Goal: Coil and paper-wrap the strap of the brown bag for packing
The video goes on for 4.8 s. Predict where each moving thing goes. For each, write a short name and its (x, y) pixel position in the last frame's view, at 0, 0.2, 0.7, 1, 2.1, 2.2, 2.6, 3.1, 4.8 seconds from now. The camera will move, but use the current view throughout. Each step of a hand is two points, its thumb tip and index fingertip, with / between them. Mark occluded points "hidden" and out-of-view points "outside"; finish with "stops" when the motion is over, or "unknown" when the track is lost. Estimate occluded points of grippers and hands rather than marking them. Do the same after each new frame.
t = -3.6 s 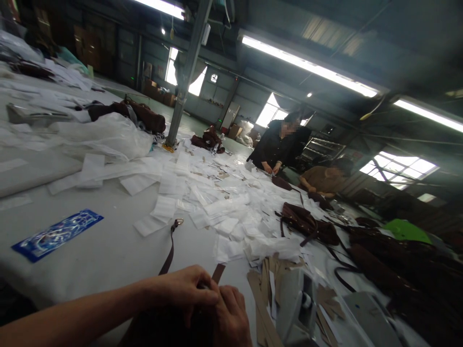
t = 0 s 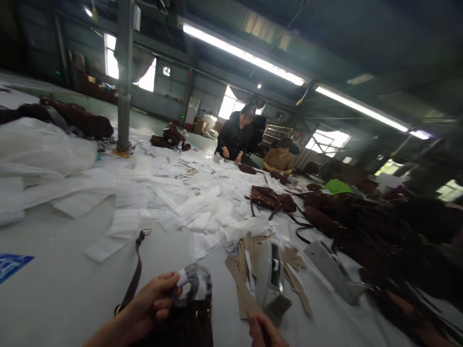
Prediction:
brown bag with straps: (184, 323) (175, 323) (173, 320) (176, 320) (174, 328) (180, 331) stops
small white paper band: (182, 278) (181, 278) (183, 281) (182, 280) (180, 276) (181, 276) (178, 277) hidden (164, 282)
left hand: (182, 274)/(177, 282) (183, 273)/(178, 283) (184, 276)/(181, 284) (184, 277)/(183, 282) (183, 271)/(174, 278) (183, 270)/(176, 278) (179, 270)/(173, 277) (176, 269)/(173, 281) (160, 291)/(161, 278)

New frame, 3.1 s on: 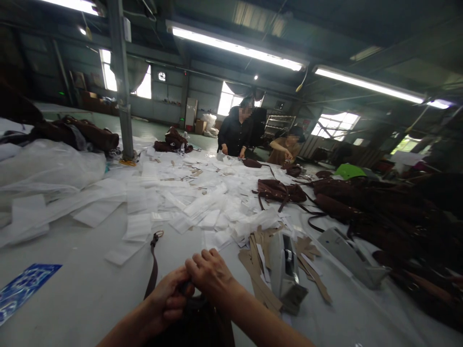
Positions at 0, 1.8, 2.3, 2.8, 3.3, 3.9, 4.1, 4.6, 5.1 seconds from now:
brown bag with straps: (201, 326) (202, 326) (199, 333) (182, 334) (186, 330) (185, 330) (185, 327) (185, 321) (175, 315)
small white paper band: hidden (182, 280) (186, 278) (187, 278) (187, 276) (189, 278) (188, 279) (188, 275) (188, 271)
piece of clear tape: hidden hidden (286, 313) (184, 285) hidden hidden hidden hidden hidden
left hand: (191, 267)/(190, 278) (179, 288)/(179, 277) (179, 285)/(182, 273) (181, 286)/(184, 274) (178, 289)/(188, 274) (180, 286)/(186, 271) (179, 287)/(186, 273) (181, 287)/(185, 274) (154, 238)/(155, 247)

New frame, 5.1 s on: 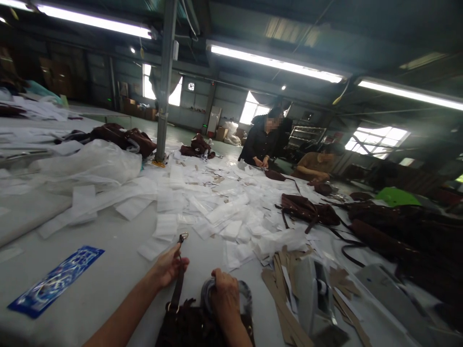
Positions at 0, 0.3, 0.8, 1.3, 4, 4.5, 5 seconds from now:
brown bag with straps: (197, 328) (206, 331) outside outside hidden hidden (226, 319)
translucent white protective sleeve: hidden hidden hidden hidden (232, 262) (232, 262) (256, 292)
left hand: (181, 242)/(182, 251) (194, 241)/(199, 237) (231, 326)/(227, 303) outside unknown
right hand: (220, 287)/(211, 278) (220, 289)/(219, 261) unknown

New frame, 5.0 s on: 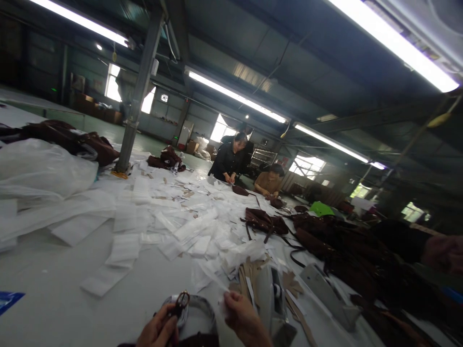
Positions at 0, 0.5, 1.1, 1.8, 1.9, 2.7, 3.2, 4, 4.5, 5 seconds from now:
brown bag with straps: (194, 340) outside outside outside outside outside outside outside outside outside
translucent white protective sleeve: (223, 305) outside (221, 345) outside outside outside outside outside outside outside
left hand: (179, 312)/(182, 310) (183, 323)/(181, 318) outside (184, 260)/(185, 256) (177, 246)/(180, 242) (164, 268)/(161, 275) (208, 280)/(208, 290) outside unknown
right hand: (224, 291)/(225, 296) (224, 339)/(220, 337) (219, 341)/(212, 339) outside outside outside outside outside/(228, 343) unknown

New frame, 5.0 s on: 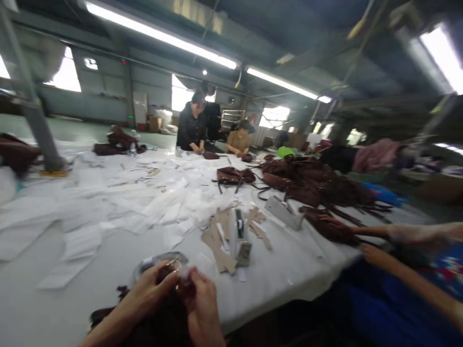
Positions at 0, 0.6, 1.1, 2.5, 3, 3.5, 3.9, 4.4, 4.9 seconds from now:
brown bag with straps: (163, 323) (154, 327) (159, 328) (146, 320) (132, 314) (125, 313) (116, 316) (120, 307) (122, 304)
translucent white protective sleeve: (190, 275) (183, 271) (180, 278) (163, 266) (152, 247) (148, 243) (144, 246) (140, 241) (157, 232)
left hand: (179, 271)/(178, 275) (176, 276)/(172, 290) (180, 275)/(177, 291) (154, 279)/(164, 257) (142, 256)/(145, 261) (141, 251)/(141, 263) (125, 265)/(131, 249) (126, 260)/(126, 260) (122, 267)/(124, 280)
right hand: (185, 268)/(182, 275) (189, 261)/(185, 266) (189, 263)/(180, 273) (163, 267)/(150, 279) (150, 249)/(146, 272) (149, 255)/(144, 258) (142, 261)/(133, 263) (148, 246)/(139, 263) (132, 248)/(135, 258)

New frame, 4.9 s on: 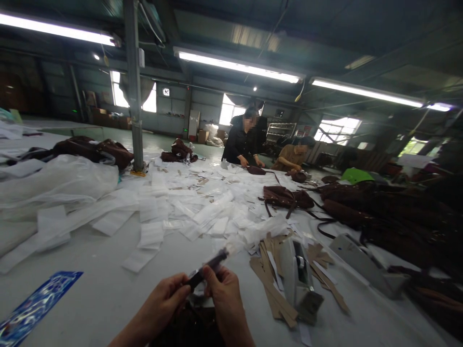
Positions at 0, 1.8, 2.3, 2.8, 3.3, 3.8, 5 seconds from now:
brown bag with straps: (192, 327) hidden hidden (214, 341) (188, 346) outside (203, 340)
translucent white protective sleeve: (223, 254) hidden hidden (191, 273) (187, 267) stops

